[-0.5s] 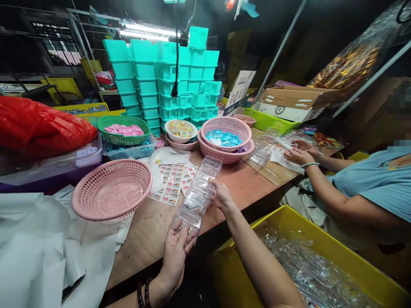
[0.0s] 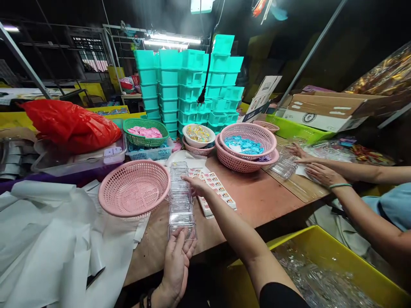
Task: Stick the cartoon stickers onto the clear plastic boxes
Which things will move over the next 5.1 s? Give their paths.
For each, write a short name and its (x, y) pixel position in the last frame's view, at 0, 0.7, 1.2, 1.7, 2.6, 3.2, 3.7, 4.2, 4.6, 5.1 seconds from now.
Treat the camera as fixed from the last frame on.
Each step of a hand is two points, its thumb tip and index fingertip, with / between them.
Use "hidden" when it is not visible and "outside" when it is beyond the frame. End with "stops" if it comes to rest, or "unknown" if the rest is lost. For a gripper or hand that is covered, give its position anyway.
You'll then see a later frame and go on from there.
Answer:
row of clear plastic boxes: (181, 202) (184, 198) (182, 193) stops
cartoon sticker sheet: (217, 193) (209, 191) (212, 231) (184, 279) (168, 275) (172, 263) (155, 281) (156, 282) (157, 285) (171, 274)
cartoon cat sticker: hidden hidden hidden hidden hidden (173, 263) (186, 225) stops
left hand: (184, 230)/(181, 227) (188, 223)/(196, 225) (188, 214)/(183, 198) (183, 241)/(180, 227) (180, 235)/(178, 239) (173, 223)/(169, 237) (167, 231)/(173, 227) (171, 235)/(175, 219) (174, 236)/(183, 223) (170, 254)/(167, 252)

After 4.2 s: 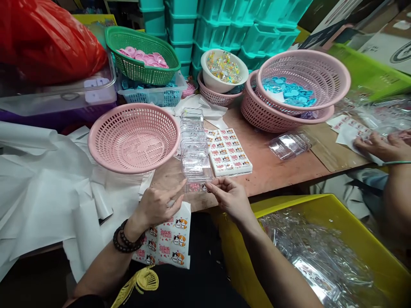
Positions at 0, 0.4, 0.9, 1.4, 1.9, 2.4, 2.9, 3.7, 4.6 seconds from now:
cartoon sticker sheet: (166, 236) (166, 236) (181, 236) (196, 244) (202, 237) (181, 230) (195, 209) (198, 202) (199, 202)
cartoon cat sticker: hidden hidden hidden hidden hidden hidden (181, 223) (197, 163) (196, 162)
left hand: (181, 195)/(186, 179) (183, 196)/(194, 184) (181, 217)/(177, 214) (184, 222)/(185, 221) (187, 221)/(186, 218) (187, 216)/(185, 214) (188, 204)/(185, 210) (190, 191)/(190, 196) (192, 191)/(192, 194)
right hand: (206, 182)/(211, 186) (206, 184)/(213, 181) (193, 214)/(196, 205) (191, 226)/(194, 223) (193, 223)/(195, 220) (192, 218)/(188, 215) (195, 239)/(185, 244) (199, 156)/(208, 160) (199, 155)/(206, 160)

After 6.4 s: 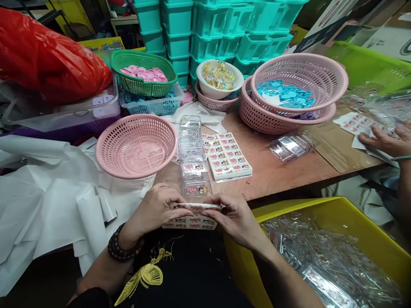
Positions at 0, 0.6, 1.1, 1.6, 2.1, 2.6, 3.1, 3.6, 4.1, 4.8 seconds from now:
cartoon sticker sheet: (190, 216) (198, 218) (195, 200) (196, 199) (196, 206) (196, 207) (192, 199) (199, 211) (204, 192) (203, 197)
cartoon cat sticker: hidden hidden (209, 161) (192, 155) stops
cartoon cat sticker: hidden hidden hidden hidden hidden hidden hidden hidden (204, 139) (191, 140)
left hand: (193, 211)/(188, 208) (197, 206)/(195, 211) (189, 192)/(189, 194) (190, 185)/(190, 184) (193, 186)/(193, 184) (192, 185)/(191, 184) (192, 190)/(193, 191) (200, 185)/(201, 187) (197, 182)/(197, 184) (195, 184)/(199, 186)
right hand: (203, 210)/(202, 207) (212, 200)/(207, 199) (217, 160)/(218, 161) (193, 150)/(198, 153) (193, 150)/(197, 154) (198, 155)/(206, 148) (201, 193)/(199, 185) (209, 184)/(203, 184) (206, 136)/(213, 139) (194, 138)/(199, 137)

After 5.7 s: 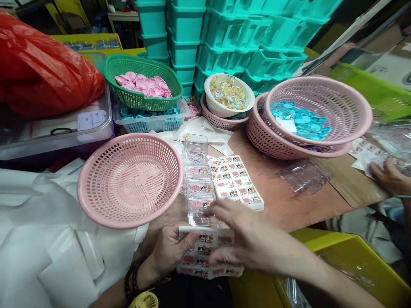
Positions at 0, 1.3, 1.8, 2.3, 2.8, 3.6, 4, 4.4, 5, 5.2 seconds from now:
cartoon sticker sheet: (205, 253) (224, 266) (204, 239) (220, 240) (221, 235) (220, 238) (206, 234) (222, 274) (215, 245) (216, 245)
cartoon cat sticker: hidden hidden (202, 231) (196, 147) (195, 148) (196, 154) stops
cartoon cat sticker: hidden hidden hidden hidden hidden hidden hidden (222, 245) (218, 151) (198, 137)
left hand: (198, 231)/(196, 242) (221, 252)/(215, 244) (206, 229)/(207, 230) (201, 235)/(199, 242) (200, 233)/(196, 240) (199, 235)/(195, 242) (196, 221)/(201, 224) (211, 254)/(204, 231) (207, 233)/(202, 231) (206, 230)/(202, 231)
right hand: (206, 230)/(206, 211) (238, 254)/(228, 255) (232, 244)/(218, 239) (196, 143)/(206, 144) (194, 144)/(203, 146) (198, 145)/(207, 138) (218, 224)/(223, 218) (228, 252)/(232, 246) (223, 153)/(230, 156) (205, 135)/(211, 137)

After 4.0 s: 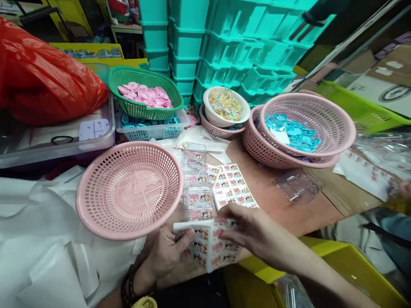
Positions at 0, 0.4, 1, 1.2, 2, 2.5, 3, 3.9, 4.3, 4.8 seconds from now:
cartoon sticker sheet: (207, 245) (223, 287) (215, 256) (216, 256) (215, 244) (215, 244) (215, 245) (220, 295) outside (233, 307)
cartoon cat sticker: hidden (225, 261) (220, 162) (198, 145) (195, 152) stops
left hand: (196, 231)/(201, 233) (212, 266)/(205, 241) (207, 244)/(201, 241) (207, 241)/(201, 240) (201, 246)/(199, 245) (201, 246)/(199, 244) (200, 243)/(198, 243) (220, 267)/(210, 262) (228, 280)/(219, 268) (218, 278)/(209, 270)
right hand: (219, 235)/(223, 229) (229, 265)/(233, 258) (223, 163)/(229, 166) (204, 144)/(210, 146) (200, 144)/(203, 145) (197, 145)/(203, 145) (194, 148)/(202, 145) (223, 271)/(224, 259) (229, 286)/(230, 273) (247, 291)/(247, 280)

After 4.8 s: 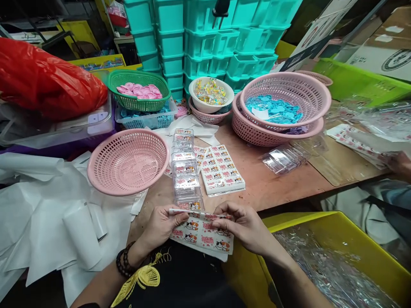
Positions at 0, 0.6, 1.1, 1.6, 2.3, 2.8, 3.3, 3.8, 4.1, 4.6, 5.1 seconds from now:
cartoon sticker sheet: (202, 234) (195, 233) (200, 229) (198, 228) (199, 226) (198, 227) (197, 227) (196, 226) (197, 226) (195, 228) (194, 230)
cartoon cat sticker: (187, 182) (187, 182) (187, 182) (187, 182) (187, 190) (185, 191) (184, 191) (185, 191) (185, 192) (185, 182) (188, 180)
left hand: (190, 214)/(189, 216) (182, 209)/(186, 216) (191, 218)/(192, 219) (186, 219)/(192, 220) (186, 225)/(190, 224) (187, 226)/(190, 224) (186, 224)/(190, 223) (187, 224)/(190, 223) (186, 223)/(190, 222) (185, 216)/(192, 212) (183, 222)/(189, 222)
right hand: (210, 220)/(216, 220) (214, 218)/(208, 215) (194, 185)/(191, 164) (195, 182)/(188, 165) (180, 186)/(189, 191) (175, 187)/(187, 193) (175, 185)/(188, 193) (176, 186)/(189, 194) (181, 189)/(187, 194) (186, 189)/(192, 190) (195, 188)/(210, 187)

